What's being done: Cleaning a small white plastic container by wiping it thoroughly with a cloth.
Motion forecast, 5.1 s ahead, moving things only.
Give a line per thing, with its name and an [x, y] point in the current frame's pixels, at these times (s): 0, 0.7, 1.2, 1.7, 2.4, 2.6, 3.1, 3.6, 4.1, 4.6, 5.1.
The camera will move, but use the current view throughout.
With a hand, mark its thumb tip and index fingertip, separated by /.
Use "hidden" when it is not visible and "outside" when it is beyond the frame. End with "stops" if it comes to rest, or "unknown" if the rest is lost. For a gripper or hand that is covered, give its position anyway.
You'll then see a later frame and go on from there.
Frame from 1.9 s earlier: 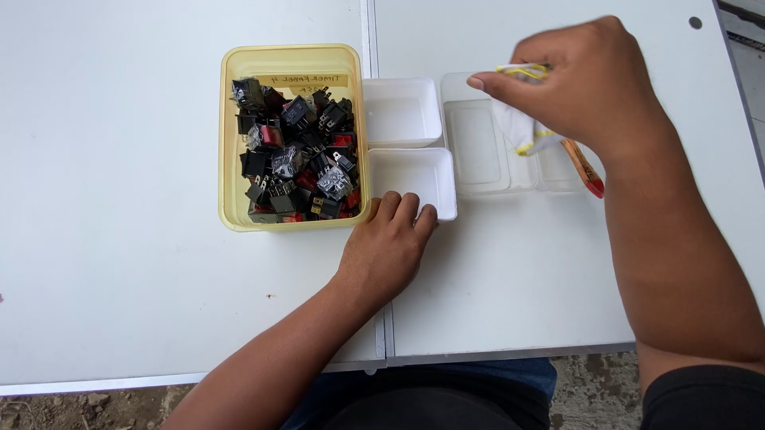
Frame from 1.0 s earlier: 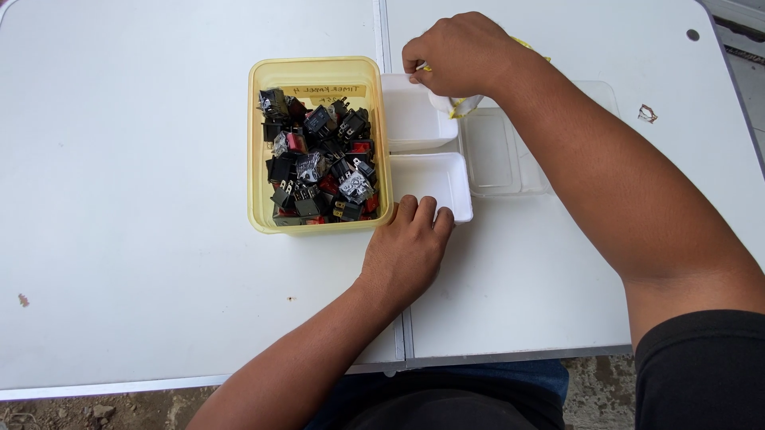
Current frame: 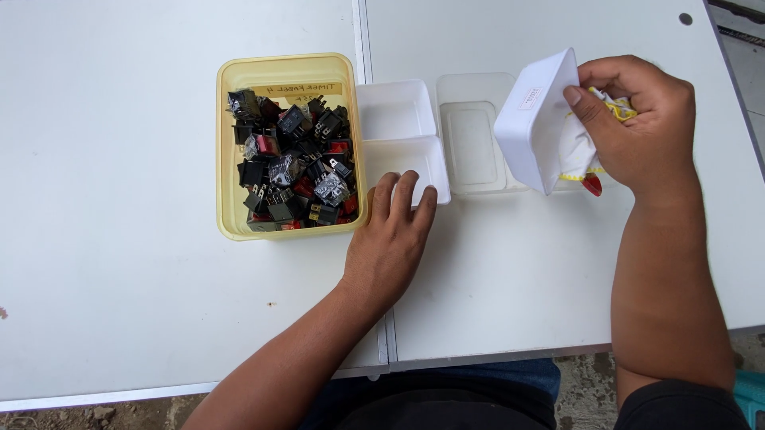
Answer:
small white plastic container: [535, 119] [512, 149] [488, 131] [487, 131] [578, 132] [542, 133] [529, 142] [526, 176] [470, 251] [462, 285] [437, 252]
white cloth with yellow trim: [586, 143] [554, 173] [519, 204] [516, 205] [611, 196] [587, 187] [577, 190] [574, 212] [534, 238] [483, 233] [475, 203]
left hand: [398, 214]/[424, 192] [430, 222]/[450, 199] [380, 179]/[352, 156] [381, 181]/[370, 159] [384, 177]/[372, 160] [383, 176]/[372, 157] [384, 177]/[372, 161] [455, 266]/[433, 216] [475, 315]/[446, 204] [462, 304]/[465, 222] [425, 255]/[440, 186]
right hand: [572, 89]/[578, 82] [539, 125]/[535, 110] [505, 142]/[489, 132] [489, 123]/[466, 125] [575, 129]/[550, 120] [559, 127]/[538, 122] [547, 130]/[535, 132] [543, 144]/[529, 147] [503, 158]/[497, 199] [527, 279]/[495, 239] [468, 216]/[487, 219]

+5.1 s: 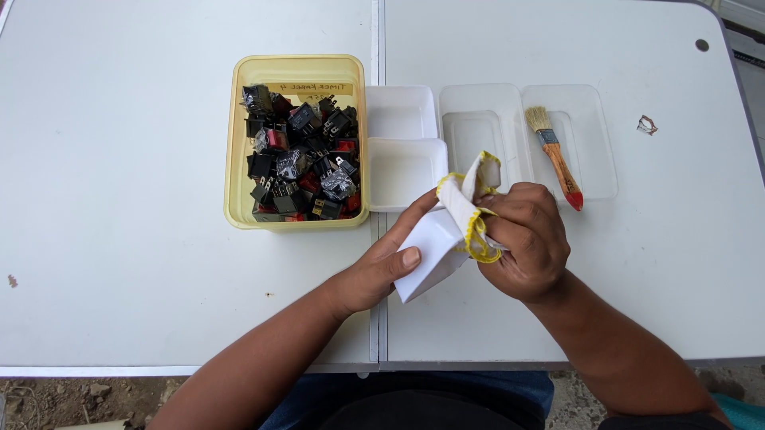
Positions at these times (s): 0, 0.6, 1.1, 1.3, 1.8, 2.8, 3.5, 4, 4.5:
small white plastic container: [430, 253] [439, 249] [426, 240] [426, 234] [432, 255] [418, 228] [422, 240] [423, 234] [437, 237]
white cloth with yellow trim: [470, 208] [485, 209] [473, 188] [479, 200] [513, 219] [487, 216] [481, 232] [482, 228] [497, 228]
left hand: [417, 254]/[438, 190] [433, 263]/[438, 183] [413, 245]/[442, 188] [411, 232]/[438, 175] [424, 267]/[438, 178] [402, 229]/[427, 168] [423, 251]/[425, 170] [417, 239]/[424, 168] [436, 241]/[445, 186]
right hand: [462, 220]/[480, 224] [471, 211]/[494, 230] [465, 226]/[482, 169] [467, 198]/[497, 207] [484, 271]/[509, 162] [458, 208]/[483, 183] [441, 244]/[484, 207] [445, 245]/[503, 206] [459, 218]/[491, 199]

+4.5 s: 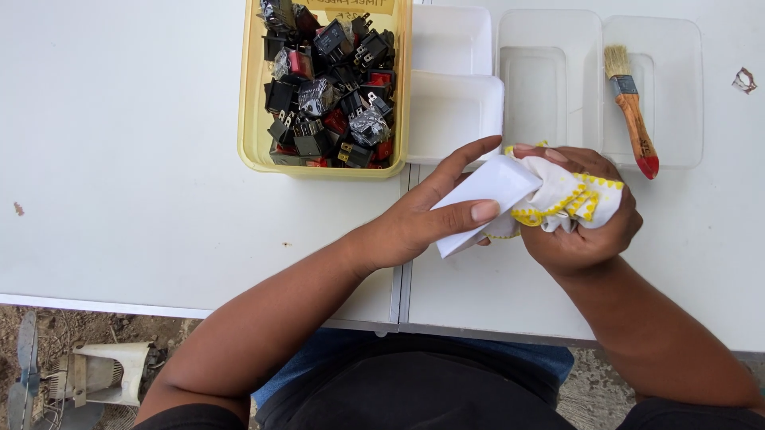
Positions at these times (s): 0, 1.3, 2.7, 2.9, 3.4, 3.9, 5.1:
small white plastic container: [485, 201] [471, 195] [490, 225] [470, 194] [471, 197] [476, 205] [480, 209]
white cloth with yellow trim: [564, 196] [530, 192] [541, 226] [519, 179] [515, 178] [524, 196] [526, 207]
left hand: [488, 206]/[499, 140] [475, 193]/[498, 162] [520, 237]/[517, 168] [492, 194]/[494, 133] [489, 194]/[496, 134] [484, 210]/[501, 155] [483, 210]/[493, 147]
right hand: [516, 180]/[563, 160] [519, 179]/[555, 150] [520, 190]/[551, 180] [490, 169]/[523, 138] [478, 176]/[515, 137] [500, 187]/[533, 164] [501, 194]/[532, 170]

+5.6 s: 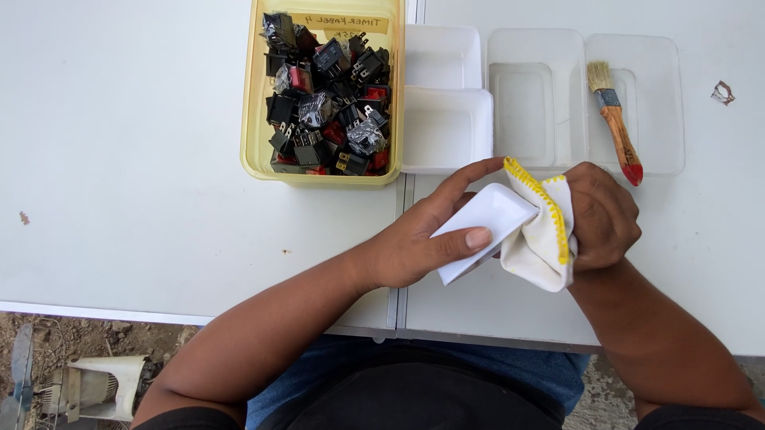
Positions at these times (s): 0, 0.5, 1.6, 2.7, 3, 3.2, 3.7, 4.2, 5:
small white plastic container: [484, 228] [486, 234] [482, 229] [478, 238] [481, 221] [487, 217] [468, 203] [504, 253] [483, 218]
white cloth with yellow trim: [540, 227] [544, 231] [530, 224] [525, 247] [532, 219] [541, 212] [612, 195] [577, 242] [537, 219]
left hand: [485, 235]/[501, 164] [486, 244]/[504, 173] [487, 234]/[485, 155] [499, 246]/[489, 168] [490, 233]/[480, 144] [495, 254]/[471, 134] [469, 264]/[434, 117] [502, 329]/[481, 146] [486, 266]/[442, 114]
right hand: [549, 206]/[561, 200] [540, 219]/[556, 205] [493, 234]/[526, 185] [503, 226]/[509, 199] [497, 209]/[524, 166] [508, 205]/[525, 157] [521, 195]/[525, 165] [550, 183]/[546, 185] [520, 184]/[529, 149]

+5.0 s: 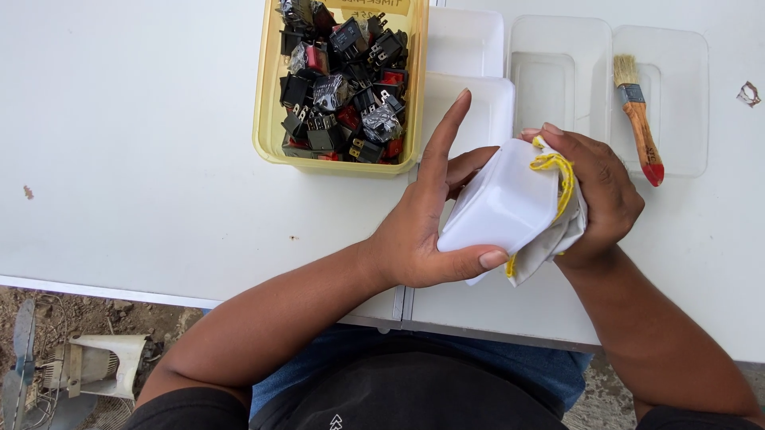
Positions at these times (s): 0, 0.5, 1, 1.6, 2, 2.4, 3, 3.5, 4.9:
small white plastic container: [502, 205] [506, 219] [512, 224] [511, 227] [511, 224] [489, 195] [491, 215] [486, 206] [499, 216]
white cloth with yellow trim: [556, 209] [552, 208] [574, 233] [587, 212] [587, 213] [588, 185] [548, 225] [533, 199] [546, 185]
left hand: [504, 255]/[463, 94] [517, 253]/[476, 105] [517, 255]/[481, 109] [509, 299]/[467, 115] [516, 289]/[480, 105] [491, 277]/[442, 117] [506, 250]/[471, 100] [499, 229]/[456, 99] [510, 260]/[471, 107]
right hand: [540, 171]/[551, 135] [548, 146]/[560, 124] [542, 200]/[560, 185] [558, 163]/[563, 157] [567, 170]/[570, 177] [565, 141]/[598, 126] [537, 265]/[559, 176] [507, 238]/[553, 152] [537, 171]/[554, 153]

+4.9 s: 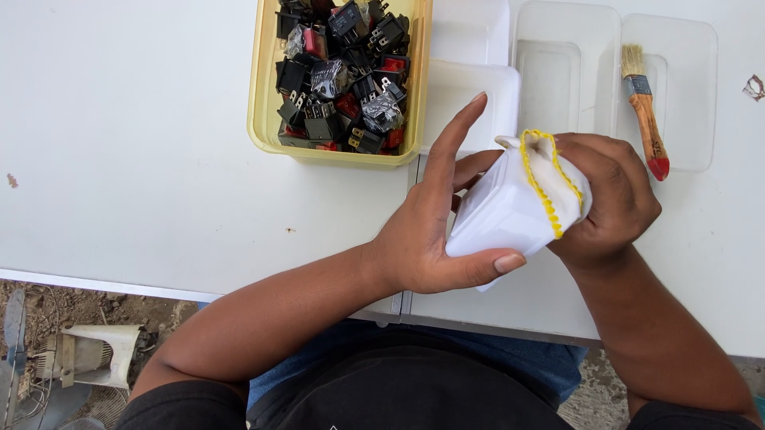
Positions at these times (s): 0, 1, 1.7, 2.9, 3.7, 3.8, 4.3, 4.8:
small white plastic container: [504, 213] [506, 206] [515, 212] [516, 217] [483, 163] [492, 183] [514, 206] [519, 229]
white cloth with yellow trim: [551, 179] [572, 178] [587, 181] [583, 234] [528, 214] [548, 209] [566, 206] [572, 243]
left hand: [516, 258]/[477, 98] [511, 293]/[453, 109] [523, 290]/[477, 103] [525, 288]/[485, 96] [477, 215]/[426, 50] [477, 233]/[440, 62] [522, 276]/[483, 93] [523, 304]/[494, 114]
right hand: [542, 165]/[560, 147] [582, 129]/[582, 125] [568, 138]/[567, 124] [634, 174]/[623, 160] [550, 200]/[650, 170] [562, 162]/[620, 156] [567, 165]/[570, 137] [559, 182]/[564, 173]

